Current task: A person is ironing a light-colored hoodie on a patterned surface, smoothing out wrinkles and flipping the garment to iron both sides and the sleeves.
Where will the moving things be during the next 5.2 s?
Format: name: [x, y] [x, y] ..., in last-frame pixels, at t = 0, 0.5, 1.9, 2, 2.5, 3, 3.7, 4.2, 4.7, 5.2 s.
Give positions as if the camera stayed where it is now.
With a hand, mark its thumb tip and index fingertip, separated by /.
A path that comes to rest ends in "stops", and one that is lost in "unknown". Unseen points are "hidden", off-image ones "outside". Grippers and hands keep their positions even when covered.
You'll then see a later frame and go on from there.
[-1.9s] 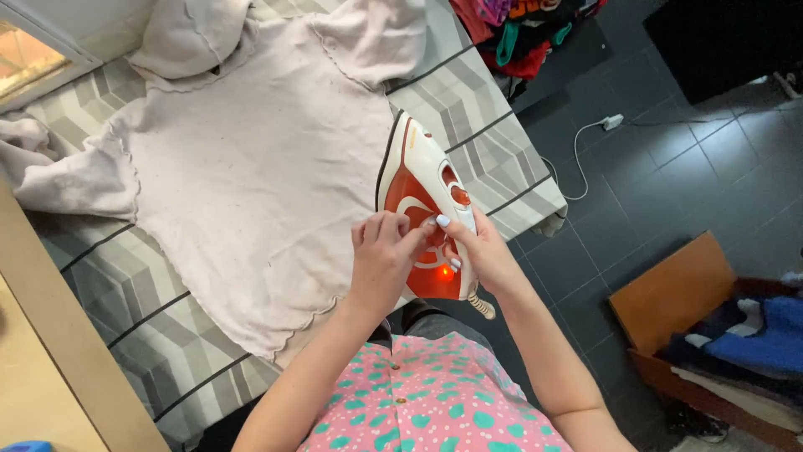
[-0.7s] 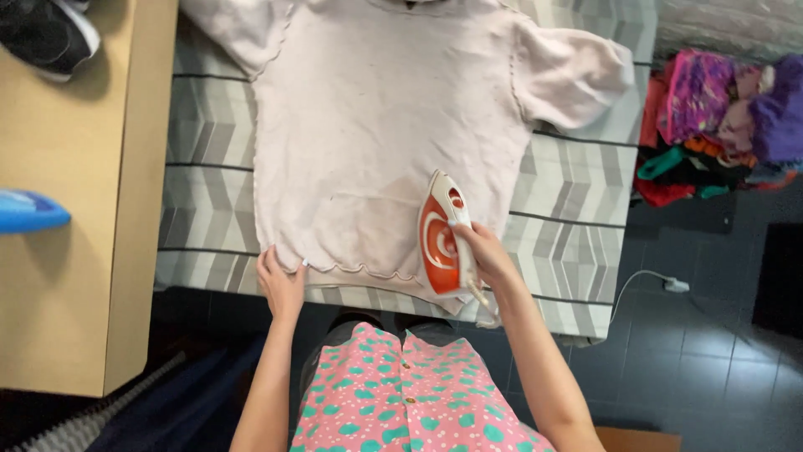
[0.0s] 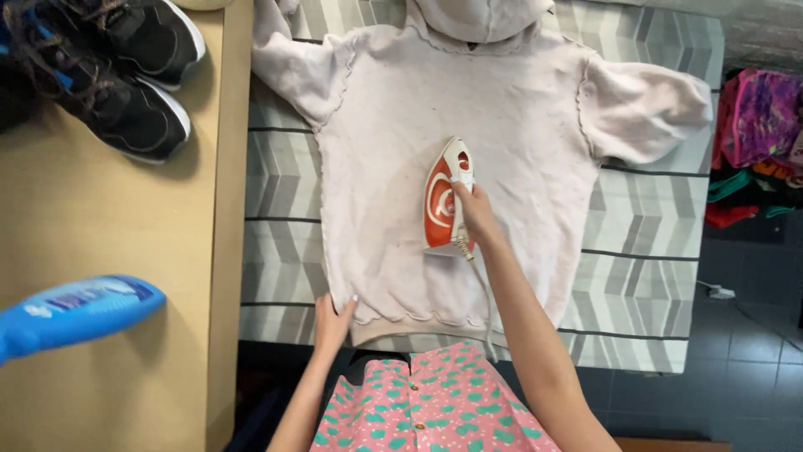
orange and white steam iron: [449, 198] [435, 175] [422, 130] [417, 144] [406, 200] [395, 133] [376, 218] [361, 159] [354, 202] [343, 200]
left hand: [356, 298]/[337, 300] [339, 255]/[329, 254] [331, 254]/[323, 251] [332, 253]/[324, 251] [329, 254]/[321, 253] [328, 255]/[322, 253] [329, 259]/[327, 260] [331, 264]/[328, 265] [334, 283]/[330, 281] [333, 289]/[332, 284]
right hand: [449, 179]/[451, 186] [434, 164]/[437, 168] [411, 106]/[417, 119] [411, 130]/[415, 140] [401, 184]/[408, 196] [387, 107]/[392, 121] [366, 209]/[374, 221] [337, 141]/[352, 156] [335, 190]/[349, 197] [323, 190]/[339, 201]

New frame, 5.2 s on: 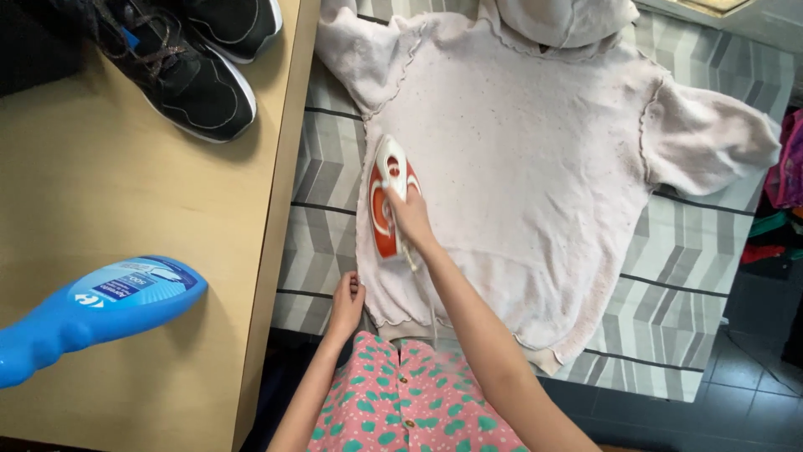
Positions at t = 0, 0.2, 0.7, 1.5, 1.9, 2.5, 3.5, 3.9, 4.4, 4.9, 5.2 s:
orange and white steam iron: [393, 198] [389, 165] [389, 218] [483, 180] [504, 206] [535, 220] [596, 241] [604, 200] [600, 248] [605, 223] [649, 291]
left hand: [361, 283]/[359, 277] [357, 280]/[357, 272] [360, 287]/[355, 278] [366, 282]/[351, 263] [402, 260]/[383, 230] [412, 258]/[382, 228] [467, 262]/[459, 230] [484, 270]/[476, 237] [503, 249]/[493, 217] [500, 249]/[490, 216] [516, 252]/[527, 235]
right hand: [376, 186]/[387, 197] [366, 149]/[380, 167] [379, 209]/[388, 219] [481, 160]/[481, 169] [495, 192]/[507, 183] [536, 212]/[545, 186] [593, 239]/[598, 206] [602, 193]/[621, 168] [601, 247]/[614, 220] [603, 220]/[620, 194] [652, 292]/[666, 264]

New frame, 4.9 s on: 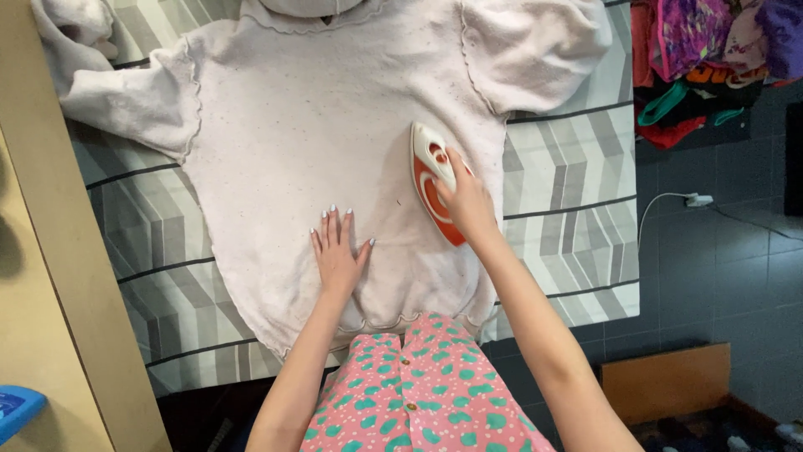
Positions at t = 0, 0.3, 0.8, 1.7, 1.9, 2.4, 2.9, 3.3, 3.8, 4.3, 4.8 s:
orange and white steam iron: [440, 183] [488, 245] [519, 258] [507, 252] [509, 251] [511, 255] [504, 261] [478, 268] [429, 301] [395, 383] [421, 355]
left hand: [371, 240]/[349, 212] [398, 234]/[401, 213] [390, 228]/[395, 212] [386, 209]/[391, 198] [386, 204]/[390, 203] [374, 207]/[381, 205] [353, 248]/[362, 233] [309, 300]/[310, 296] outside outside outside/[259, 451]
right hand: [435, 182]/[444, 148] [487, 246]/[500, 209] [522, 257]/[538, 227] [513, 256]/[529, 225] [516, 256]/[532, 225] [518, 258]/[535, 230] [510, 263]/[526, 228] [490, 271]/[499, 229] [442, 302]/[438, 258] [395, 387]/[390, 344] [427, 357]/[425, 318]

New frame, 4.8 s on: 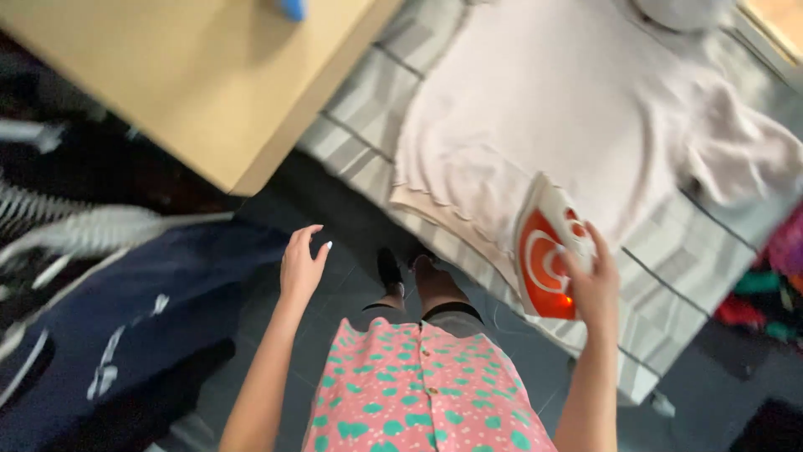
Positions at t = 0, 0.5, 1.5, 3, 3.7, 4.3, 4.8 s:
orange and white steam iron: [552, 251] [534, 196] [554, 188] [533, 190] [600, 206] [653, 226] [633, 176]
left hand: [327, 246]/[321, 228] [473, 229]/[485, 210] [457, 240]/[479, 223] [483, 193]/[491, 149] [503, 175]/[504, 146] [525, 169]/[531, 134] [567, 160]/[571, 127]
right hand: [563, 252]/[586, 226] [531, 198]/[546, 167] [538, 198]/[542, 166] [529, 187]/[560, 174] [601, 209]/[632, 191] [652, 223]/[682, 216] [628, 174]/[657, 162]

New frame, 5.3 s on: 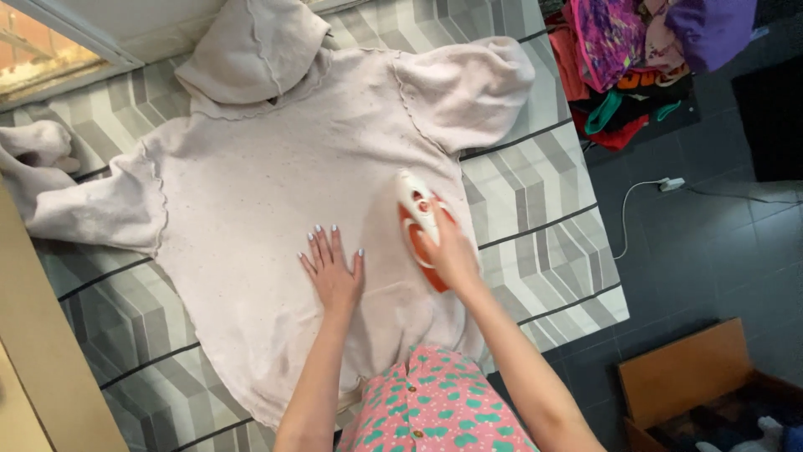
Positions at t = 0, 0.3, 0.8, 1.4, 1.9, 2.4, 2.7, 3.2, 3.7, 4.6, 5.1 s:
orange and white steam iron: [427, 230] [389, 195] [449, 212] [373, 148] [434, 186] [381, 125] [390, 126] [347, 179] [436, 168] [467, 259] [465, 302]
left hand: [361, 253]/[335, 229] [361, 253]/[336, 229] [360, 252]/[334, 229] [359, 255]/[335, 229] [358, 252]/[333, 228] [356, 255]/[332, 230] [355, 255]/[331, 230] [294, 186]/[260, 164] [287, 184]/[250, 164] [351, 246]/[333, 221] [361, 289]/[345, 264]
right hand: [421, 237]/[433, 200] [380, 198]/[386, 160] [442, 216]/[454, 178] [366, 138]/[379, 107] [431, 185]/[447, 151] [375, 112]/[394, 83] [386, 113]/[404, 81] [335, 183]/[333, 144] [429, 175]/[441, 137] [456, 266]/[474, 232] [464, 309]/[472, 278]

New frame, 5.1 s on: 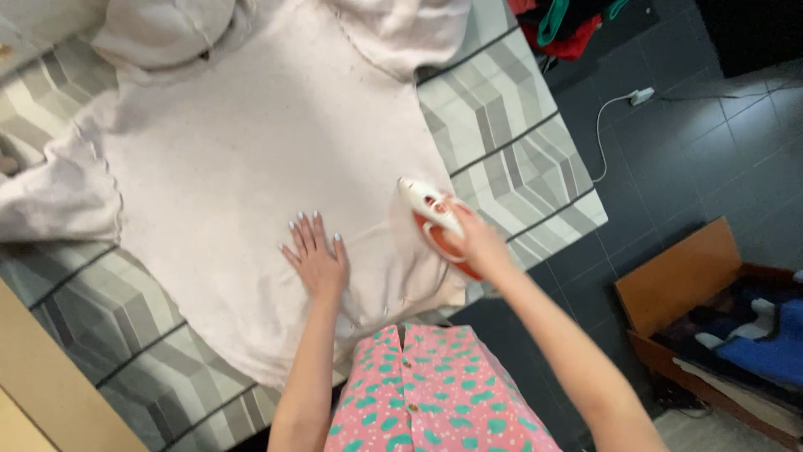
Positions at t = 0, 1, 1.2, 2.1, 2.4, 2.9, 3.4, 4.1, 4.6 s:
orange and white steam iron: [442, 227] [381, 277] [385, 276] [349, 291] [410, 266] [312, 311] [340, 278] [312, 303] [352, 246]
left hand: [337, 238]/[316, 216] [313, 288]/[288, 268] [313, 288]/[288, 268] [327, 341]/[272, 323] [327, 340]/[272, 322] [323, 349]/[258, 341] [321, 347]/[257, 340] stops
right hand: [441, 233]/[444, 202] [381, 291]/[373, 252] [378, 292]/[362, 258] [345, 309]/[318, 284] [409, 280]/[384, 251] [315, 331]/[287, 310] [342, 296]/[313, 274] [315, 324]/[285, 304] [356, 250]/[334, 217]

